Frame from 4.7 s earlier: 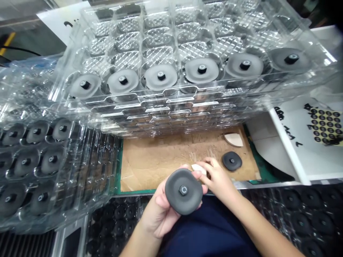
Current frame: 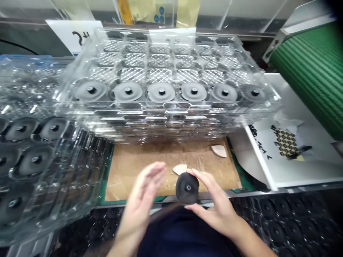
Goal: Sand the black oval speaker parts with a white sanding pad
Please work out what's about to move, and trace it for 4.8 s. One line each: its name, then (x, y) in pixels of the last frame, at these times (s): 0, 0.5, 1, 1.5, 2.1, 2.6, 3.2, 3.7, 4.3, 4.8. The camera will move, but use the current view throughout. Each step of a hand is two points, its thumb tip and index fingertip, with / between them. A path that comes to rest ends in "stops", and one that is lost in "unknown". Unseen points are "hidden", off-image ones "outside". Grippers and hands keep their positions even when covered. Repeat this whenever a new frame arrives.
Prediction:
black oval speaker part: (188, 188) (148, 190) (136, 183) (147, 180) (174, 174) (187, 171) (164, 168) (162, 171) (163, 184) (168, 182)
white triangular sanding pad: (180, 169) (180, 169) (177, 173) (145, 194) (174, 194) (207, 168) (187, 173) (187, 168) (179, 205) (186, 202)
right hand: (188, 203)/(192, 172) (168, 188)/(167, 165) (176, 175)/(176, 167) (148, 189)/(139, 183) (182, 188)/(171, 182) (207, 181)/(198, 175) (185, 175)/(182, 168) (188, 175)/(182, 164) (184, 196)/(173, 185) (190, 194)/(180, 182)

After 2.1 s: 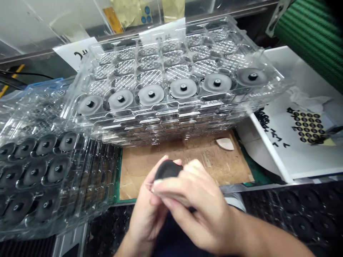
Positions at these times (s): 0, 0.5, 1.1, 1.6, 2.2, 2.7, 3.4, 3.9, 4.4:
black oval speaker part: (168, 173) (180, 170) (162, 167) (159, 171) (158, 184) (162, 181) (167, 174) (163, 166) (168, 174)
white triangular sanding pad: (167, 193) (203, 165) (193, 170) (187, 166) (176, 203) (183, 200) (188, 170) (195, 190) (176, 183)
left hand: (167, 185)/(169, 162) (180, 176)/(171, 153) (152, 172)/(157, 157) (151, 178)/(153, 159) (160, 189)/(149, 165) (166, 188)/(153, 163) (166, 180)/(156, 159) (156, 172)/(155, 155) (173, 178)/(167, 162)
right hand: (172, 187)/(161, 182) (200, 179)/(190, 173) (190, 172)/(187, 165) (186, 173)/(179, 163) (178, 195)/(167, 184) (185, 192)/(174, 180) (187, 186)/(177, 172) (193, 172)/(188, 178) (171, 178)/(159, 180)

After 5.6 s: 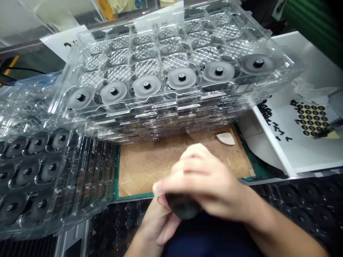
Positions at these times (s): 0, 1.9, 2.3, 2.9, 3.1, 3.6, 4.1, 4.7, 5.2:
black oval speaker part: (183, 202) hidden (174, 179) (170, 184) (166, 178) (178, 184) (178, 191) hidden hidden
white triangular sanding pad: hidden (155, 214) (169, 156) (164, 171) (172, 195) (185, 171) (169, 164) (175, 182) (171, 179)
right hand: (182, 178)/(165, 181) (174, 203)/(152, 217) (177, 158)/(164, 159) (182, 171)/(169, 157) (166, 187)/(155, 188) (192, 177)/(179, 174) (181, 166)/(167, 169) (193, 182)/(177, 179) (174, 189)/(160, 195)

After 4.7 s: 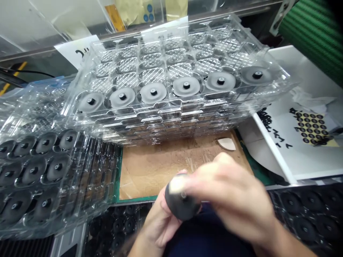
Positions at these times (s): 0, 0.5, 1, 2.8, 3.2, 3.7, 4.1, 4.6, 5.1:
black oval speaker part: hidden hidden (174, 202) hidden (174, 227) hidden hidden outside outside
white triangular sanding pad: (178, 184) (174, 181) hidden hidden (196, 166) stops
right hand: (196, 184)/(181, 181) (179, 190)/(164, 196) (175, 182)/(159, 188) (182, 197)/(168, 205) (198, 170)/(195, 158) (208, 229)/(196, 217) outside outside outside

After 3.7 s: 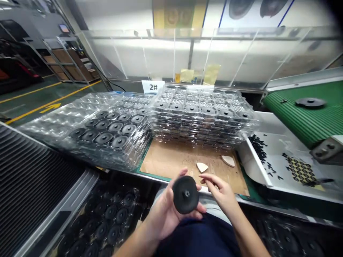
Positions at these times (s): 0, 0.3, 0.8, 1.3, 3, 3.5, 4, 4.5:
black oval speaker part: (185, 195) (186, 223) (175, 216) (186, 186) hidden hidden hidden (134, 109)
black oval speaker part: (311, 103) (311, 103) (311, 103) (311, 103) (311, 103) (303, 103) (276, 125) (210, 169)
left hand: (171, 191)/(186, 171) (190, 253)/(156, 211) (181, 245)/(154, 187) (194, 189)/(181, 157) unknown
right hand: (205, 180)/(199, 177) (206, 206)/(199, 201) (181, 229)/(177, 219) (193, 176)/(196, 178) (208, 151)/(206, 155) (285, 94)/(290, 83) (252, 113)/(275, 84) (213, 156)/(219, 129)

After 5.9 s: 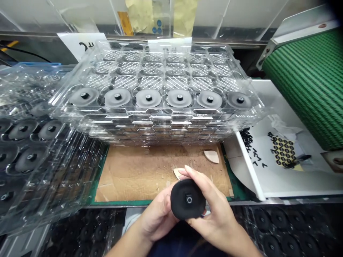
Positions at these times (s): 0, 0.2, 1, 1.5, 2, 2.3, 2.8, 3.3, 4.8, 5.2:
black oval speaker part: (188, 200) (180, 219) (135, 192) (138, 187) (155, 198) (157, 197) (166, 200) hidden (157, 195) (162, 189)
white triangular sanding pad: (178, 173) (178, 173) (175, 176) (173, 184) (149, 235) (158, 222) (180, 196) hidden (157, 185) (176, 195)
left hand: (175, 199)/(193, 186) (154, 196)/(186, 189) (109, 200)/(126, 177) (111, 195)/(126, 178) (151, 210)/(153, 183) (154, 208)/(159, 177) (160, 208)/(167, 177) unknown
right hand: (185, 208)/(186, 171) (174, 228)/(167, 183) (178, 180)/(176, 170) (172, 185)/(170, 179) (146, 225)/(129, 228) (155, 211)/(141, 212) (184, 200)/(172, 197) (167, 205)/(150, 206) (160, 192)/(148, 187) (180, 204)/(168, 193)

